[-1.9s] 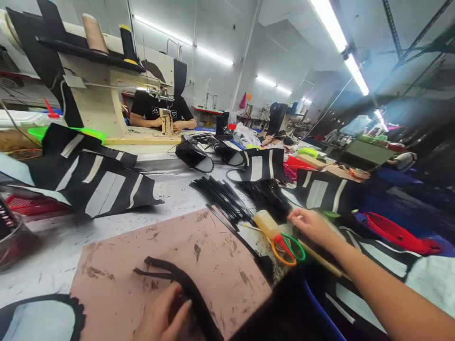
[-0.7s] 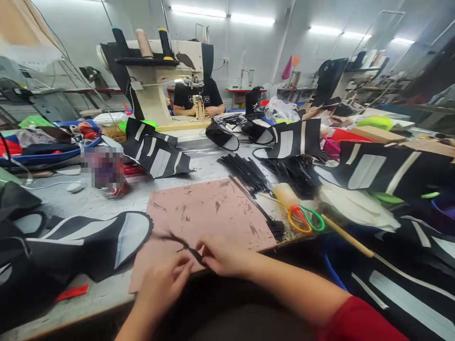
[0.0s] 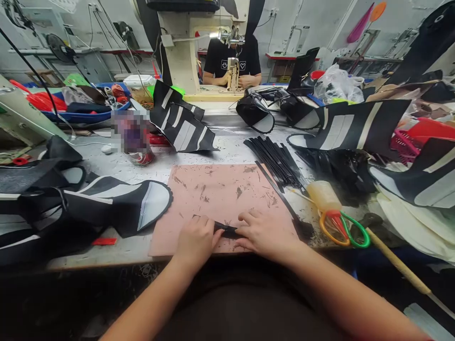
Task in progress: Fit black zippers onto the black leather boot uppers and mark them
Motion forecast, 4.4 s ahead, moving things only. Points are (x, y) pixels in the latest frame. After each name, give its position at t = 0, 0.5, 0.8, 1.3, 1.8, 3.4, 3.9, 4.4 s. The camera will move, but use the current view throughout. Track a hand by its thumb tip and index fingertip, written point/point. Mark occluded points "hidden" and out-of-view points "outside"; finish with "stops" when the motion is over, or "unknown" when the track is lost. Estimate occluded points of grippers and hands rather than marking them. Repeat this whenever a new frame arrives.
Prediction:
black zipper: (229, 230) (239, 235) (235, 234) (227, 232) (238, 233) (234, 233) stops
black leather boot upper with gold buckle: (96, 207) (96, 207) (96, 207) (96, 207) (96, 207) (112, 206) (181, 135) (234, 180)
left hand: (219, 230)/(211, 232) (208, 225)/(204, 233) (196, 225)/(189, 234) (196, 225)/(189, 233) (199, 227)/(189, 238) (61, 182)/(72, 176) (145, 114)/(149, 118) (215, 186)/(210, 161)
right hand: (236, 241)/(239, 238) (237, 249)/(232, 235) (238, 250)/(233, 237) (262, 219)/(258, 215) (273, 161)/(265, 159) unknown

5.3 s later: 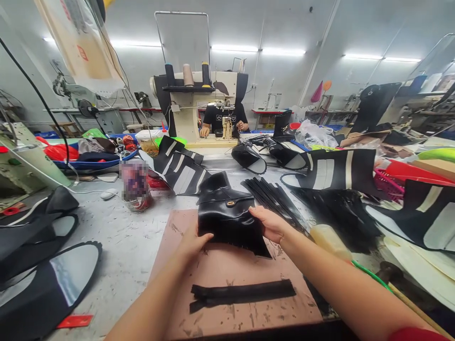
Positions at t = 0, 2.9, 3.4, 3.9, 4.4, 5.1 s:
black leather boot upper with gold buckle: (229, 216) hidden hidden (231, 252) (231, 251) (231, 245)
left hand: (214, 233)/(211, 217) (205, 339)/(206, 309) (208, 338)/(209, 311) (213, 337)/(210, 315) (223, 336)/(217, 298) outside/(244, 301)

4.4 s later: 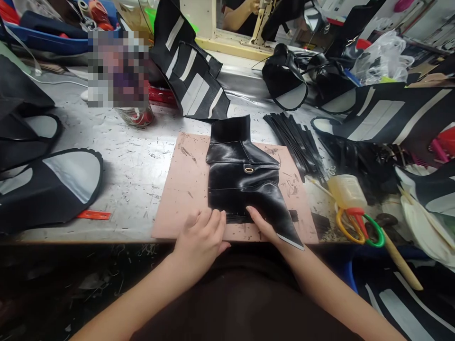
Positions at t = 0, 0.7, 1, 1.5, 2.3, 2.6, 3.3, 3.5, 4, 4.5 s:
black zipper: (240, 219) (240, 219) (240, 219) (240, 219) (240, 219) (240, 219) (240, 219) (240, 219) (286, 206) (278, 205)
black leather boot upper with gold buckle: (245, 180) (245, 175) (244, 172) (243, 171) (243, 170) (241, 165) stops
scissors with yellow and green handles: (355, 222) (355, 222) (355, 222) (355, 222) (355, 222) (356, 208) (418, 240) (374, 283) (303, 256) (346, 265)
left hand: (227, 240)/(225, 215) (245, 254)/(248, 220) (247, 251)/(250, 223) (260, 249)/(265, 223) (269, 245)/(275, 215) (270, 240)/(274, 214) (272, 239)/(276, 214) (275, 240)/(275, 213) (275, 239)/(277, 210) (272, 236)/(275, 211)
right hand: (253, 205)/(250, 198) (282, 212)/(284, 213) (279, 204)/(282, 207) (277, 203)/(280, 207) (290, 207)/(292, 209) (367, 215)/(361, 213) (444, 256)/outside (359, 271)/(355, 250) (292, 240)/(281, 238) (346, 242)/(309, 239)

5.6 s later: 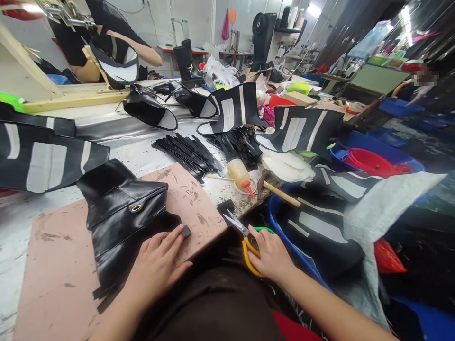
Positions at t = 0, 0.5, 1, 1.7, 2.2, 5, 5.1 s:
black zipper: (185, 232) (185, 232) (185, 232) (120, 296) (118, 298) (106, 242) (142, 253)
black leather boot upper with gold buckle: (128, 220) (128, 220) (128, 220) (132, 230) (132, 231) (143, 253) (164, 263)
scissors with yellow and green handles: (250, 244) (264, 188) (240, 187) (263, 192) stops
left hand: (187, 260)/(183, 236) (185, 259)/(183, 236) (189, 265)/(184, 237) (181, 248)/(185, 253) (182, 252)/(183, 257) (61, 280)/(56, 285) (81, 287)/(81, 291)
right hand: (250, 248)/(248, 227) (265, 186)/(262, 177) (238, 186)/(235, 183) (188, 250)/(187, 253) (188, 251)/(188, 253) (165, 233)/(153, 238) (173, 245)/(175, 251)

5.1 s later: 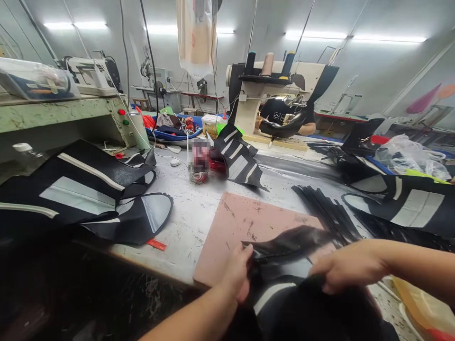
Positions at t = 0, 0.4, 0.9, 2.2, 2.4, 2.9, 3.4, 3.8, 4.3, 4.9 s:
black zipper: (284, 256) (287, 262) (288, 248) (273, 276) (273, 279) (265, 278) (267, 279) (260, 279) (262, 275) (263, 276)
black leather boot upper with gold buckle: (302, 284) (291, 284) (296, 277) (301, 288) (301, 288) (299, 289) (294, 282) stops
left hand: (252, 240)/(252, 243) (260, 244)/(257, 250) (266, 245)/(264, 249) (265, 273)/(273, 271) (267, 282)/(274, 278) (257, 298)/(255, 308) (259, 296)/(256, 305) (251, 304)/(250, 309) (256, 294)/(264, 294) (257, 294)/(262, 294)
right hand: (316, 279)/(311, 284) (294, 330)/(290, 327) (281, 296)/(285, 296) (281, 287)/(287, 294) (280, 294)/(288, 297) (275, 291)/(281, 296) (273, 287)/(282, 298) (267, 280)/(274, 289) (271, 282)/(279, 289) (269, 280)/(279, 287)

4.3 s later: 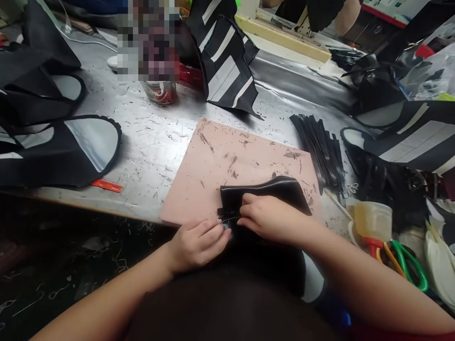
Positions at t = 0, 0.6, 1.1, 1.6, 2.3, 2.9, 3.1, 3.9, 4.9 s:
black zipper: (231, 215) (232, 215) (242, 214) (242, 213) (250, 209) (249, 209) (248, 210) (252, 207) (255, 205)
black leather boot upper with gold buckle: (264, 223) (264, 221) (265, 223) (265, 219) (267, 213) (265, 210) (264, 210) (265, 207) (269, 206)
left hand: (222, 235)/(231, 234) (224, 233)/(229, 232) (227, 244)/(232, 232) (232, 231)/(240, 216) (238, 237)/(248, 225) (241, 235)/(248, 222) (247, 236)/(259, 223) (256, 228)/(263, 218) (264, 225)/(276, 218)
right hand: (240, 221)/(247, 224) (239, 218)/(247, 222) (253, 218)/(258, 220) (252, 211)/(257, 215) (265, 210)/(271, 213) (263, 212)/(267, 216) (263, 210)/(266, 215) (283, 208)/(289, 213) (301, 206)/(310, 213)

